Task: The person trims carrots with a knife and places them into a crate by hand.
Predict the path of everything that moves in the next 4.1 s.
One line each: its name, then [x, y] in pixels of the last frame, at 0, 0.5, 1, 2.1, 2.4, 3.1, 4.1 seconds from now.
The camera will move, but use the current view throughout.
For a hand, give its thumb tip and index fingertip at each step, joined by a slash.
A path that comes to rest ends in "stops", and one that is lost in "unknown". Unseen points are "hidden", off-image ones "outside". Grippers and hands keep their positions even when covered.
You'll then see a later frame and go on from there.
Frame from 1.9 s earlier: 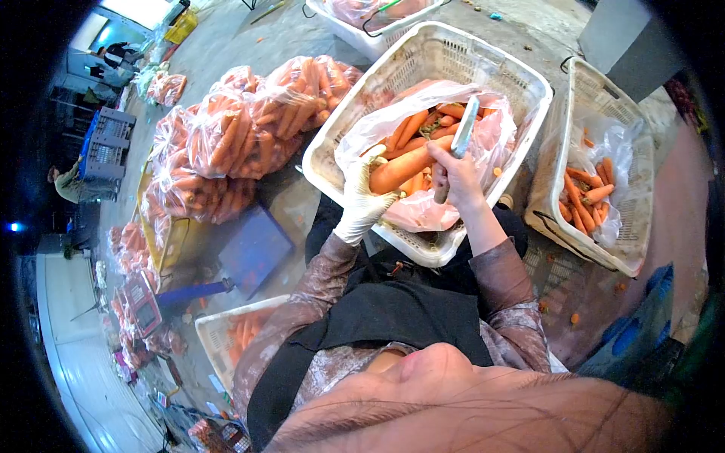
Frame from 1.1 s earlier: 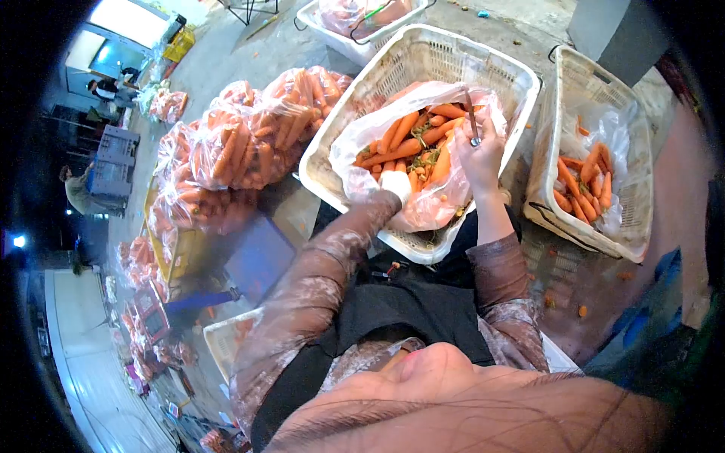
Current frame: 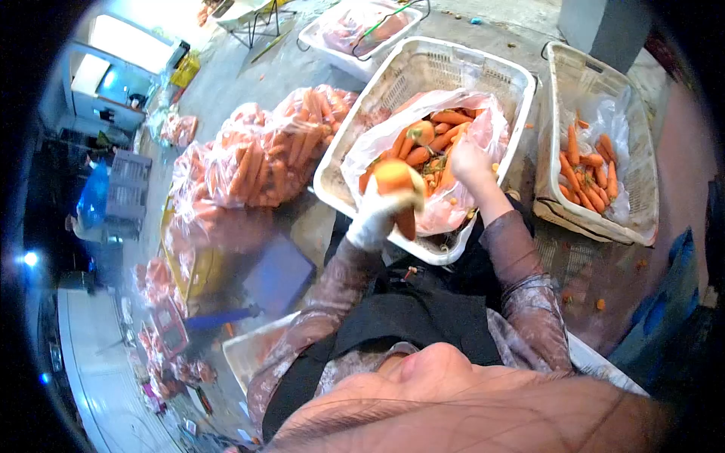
knife: [431, 162] [413, 171] [452, 128] [495, 123] [476, 129] [524, 120] [531, 141]
tapered carrot: [399, 195] [370, 177] hidden hidden hidden hidden hidden
blemished carrot: hidden hidden hidden [420, 144] [435, 168] [583, 124] hidden
slender carrot: hidden hidden hidden hidden [426, 132] [424, 129] [572, 122]
left hand: [412, 196]/[417, 189] [332, 181]/[356, 174] [296, 307]/[287, 304] [407, 148]/[426, 150] [415, 156]/[437, 165] [409, 144]/[417, 155] [409, 171]/[404, 164]
right hand: [460, 164]/[461, 163] [415, 181]/[422, 181] [437, 145]/[443, 146] [470, 134]/[471, 136] [449, 144]/[454, 141] [498, 129]/[506, 125] [514, 130]/[522, 124]

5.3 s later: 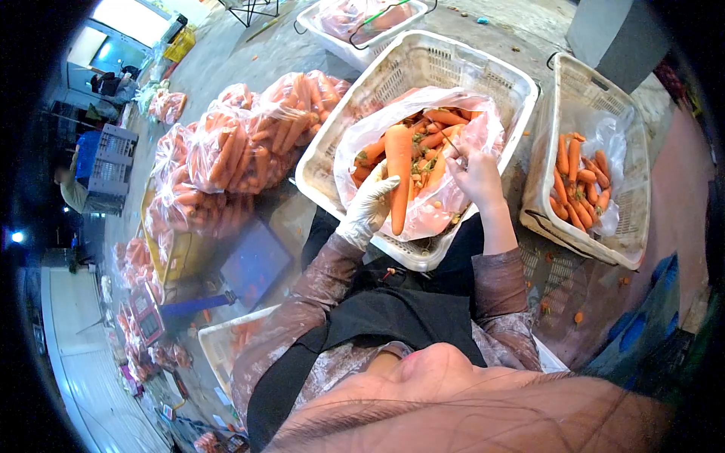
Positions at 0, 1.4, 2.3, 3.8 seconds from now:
knife: [457, 151] [484, 149] [430, 181] [394, 174]
large carrot: [399, 173] [401, 166] [386, 167] [369, 183]
left hand: [399, 178]/[401, 157] [360, 182]/[370, 150] [356, 174]/[387, 186] [368, 188]/[369, 172]
right hand: [450, 161]/[455, 158] [444, 163]/[445, 153] [408, 168]/[413, 162] [401, 179]/[407, 181]

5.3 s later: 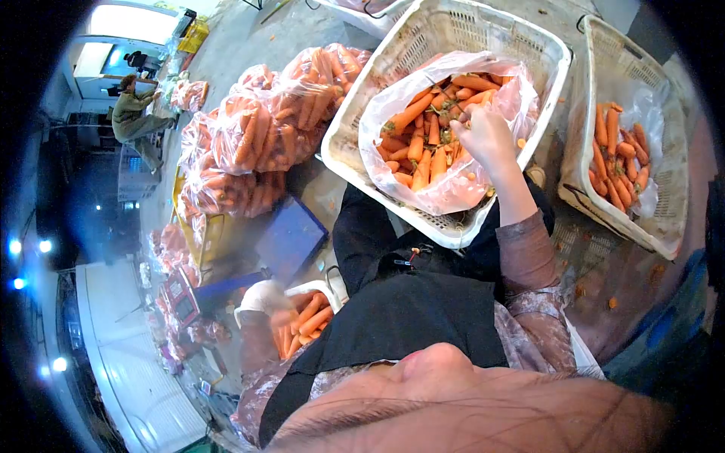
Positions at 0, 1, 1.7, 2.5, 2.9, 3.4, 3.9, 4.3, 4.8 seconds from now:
knife: [466, 122] [463, 111] [470, 107] [617, 131] [529, 91] [493, 96] [429, 134] [424, 151] [443, 111]
long carrot: hidden [395, 142] [412, 152] [562, 100] [622, 171] stops
long straight carrot: hidden hidden hidden hidden [399, 183] [398, 151] [406, 176] [413, 158] [388, 188]
left hand: [294, 302]/[285, 295] [362, 137]/[379, 142] [358, 167]/[391, 178] [400, 138]/[405, 137] [394, 184]/[394, 168] [341, 139]/[357, 119] [419, 176]/[416, 156] [424, 177]/[416, 148] [354, 151]/[393, 150]
right hand: [455, 124]/[467, 125] [457, 119]/[469, 121] [445, 109]/[459, 125] [580, 93]/[587, 110] [507, 103]/[521, 97] [470, 101]/[467, 110] [442, 138]/[457, 146] [436, 157]/[446, 159] [430, 139]/[432, 147]

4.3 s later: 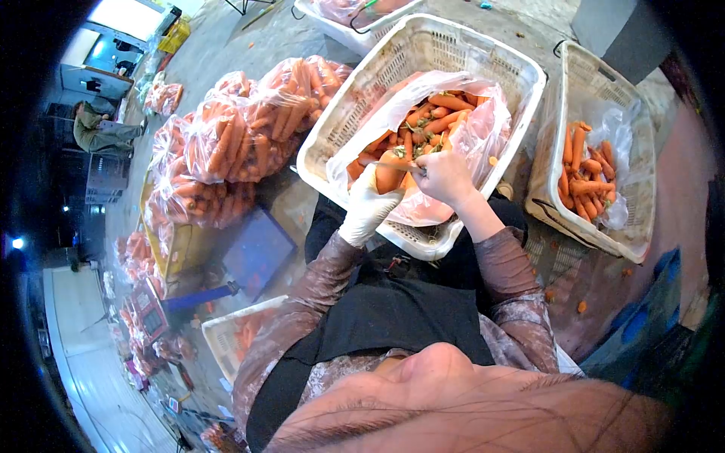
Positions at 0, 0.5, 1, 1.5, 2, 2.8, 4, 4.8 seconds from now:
knife: [402, 166] [424, 128] [394, 160] [423, 159] [400, 145] [534, 114] [470, 113] hidden
long straight carrot: [389, 173] [369, 200] [377, 214] [370, 205] [369, 204] [577, 148] stops
pair of carrots: hidden hidden hidden hidden hidden hidden [377, 165] [336, 179]
left hand: [402, 191]/[395, 163] [334, 163]/[372, 164] [350, 177]/[393, 181] [354, 165]/[378, 167] [361, 168]/[381, 160] [365, 122]/[364, 117] [350, 181]/[391, 155] [319, 206]/[359, 179]
right hand: [413, 172]/[423, 174] [409, 155]/[410, 162] [409, 165]/[416, 163] [411, 160]/[419, 160] [390, 174]/[400, 180] [501, 110]/[500, 112] [446, 132]/[450, 139] [445, 149]/[448, 149]

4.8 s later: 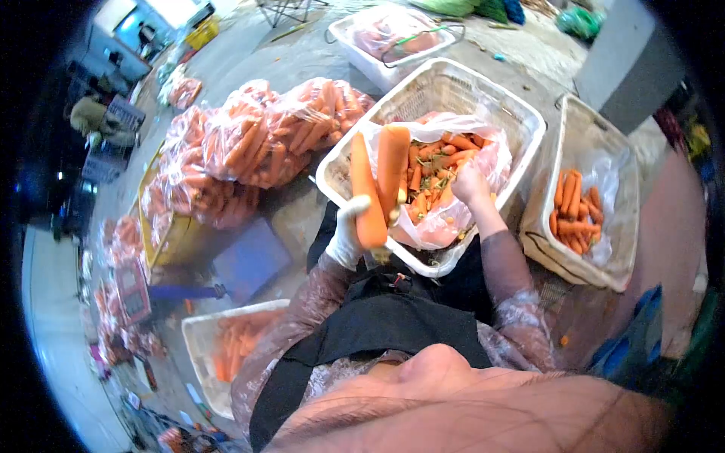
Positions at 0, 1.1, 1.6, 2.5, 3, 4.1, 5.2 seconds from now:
knife: hidden [423, 179] [446, 149] [555, 186] [524, 153] [556, 164] [497, 140]
pair of carrots: [378, 181] [395, 182] [395, 171] [583, 169] hidden hidden hidden
dark blemished carrot: hidden hidden hidden hidden [407, 211] [575, 205] [575, 205]
left hand: [364, 200]/[394, 187] [378, 174]/[398, 175] [407, 198]/[387, 163] [411, 191]/[412, 183] [398, 214]/[397, 199] [390, 202]/[385, 184] [397, 203]/[398, 202]
right hand: [457, 179]/[460, 180] [423, 186]/[428, 184] [426, 167]/[426, 171] [579, 176]/[561, 155] [502, 143]/[498, 141] [536, 149]/[537, 148] [471, 148]/[473, 150]

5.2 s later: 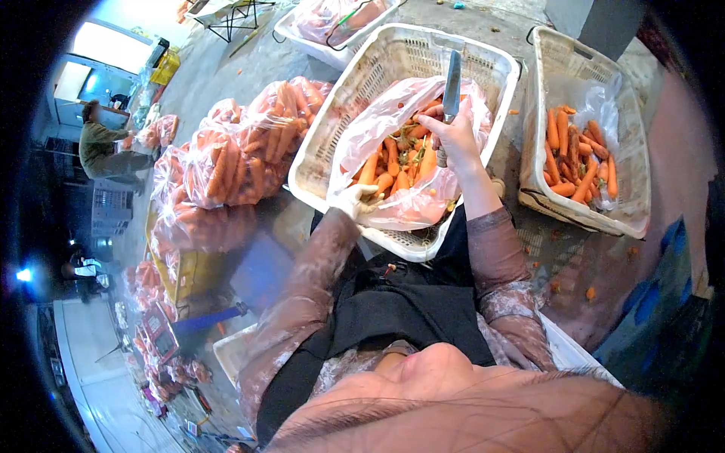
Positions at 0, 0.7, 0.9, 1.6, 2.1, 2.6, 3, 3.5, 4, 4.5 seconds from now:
knife: [450, 100] [412, 112] [443, 103] [412, 106] [369, 158] [405, 133] [395, 141] [401, 120] [382, 131] [365, 155]
smooth tapered carrot: [368, 172] [390, 160] [357, 150] [341, 163] [340, 166] [344, 167] [348, 160] [323, 182] [275, 225] [283, 238]
broad-topped carrot: hidden [387, 145] [408, 128] [375, 172] [377, 172] [376, 176] [332, 167] [361, 190] [309, 227] [357, 213]
left hand: [374, 188]/[377, 187] [394, 211]/[389, 170] [348, 176]/[368, 166] [344, 157]/[374, 146] [333, 152]/[366, 142] [339, 160]/[362, 147] [364, 187]/[348, 154] [345, 185]/[347, 168] [276, 247]/[295, 236] [303, 258]/[324, 230]
right hand: [420, 117]/[425, 118] [391, 137]/[392, 138] [411, 123]/[415, 111] [397, 130]/[400, 127] [382, 153]/[389, 146] [410, 143]/[419, 143] [393, 130]/[400, 128] [413, 136]/[423, 134] [391, 152]/[403, 146] [355, 171]/[343, 181]

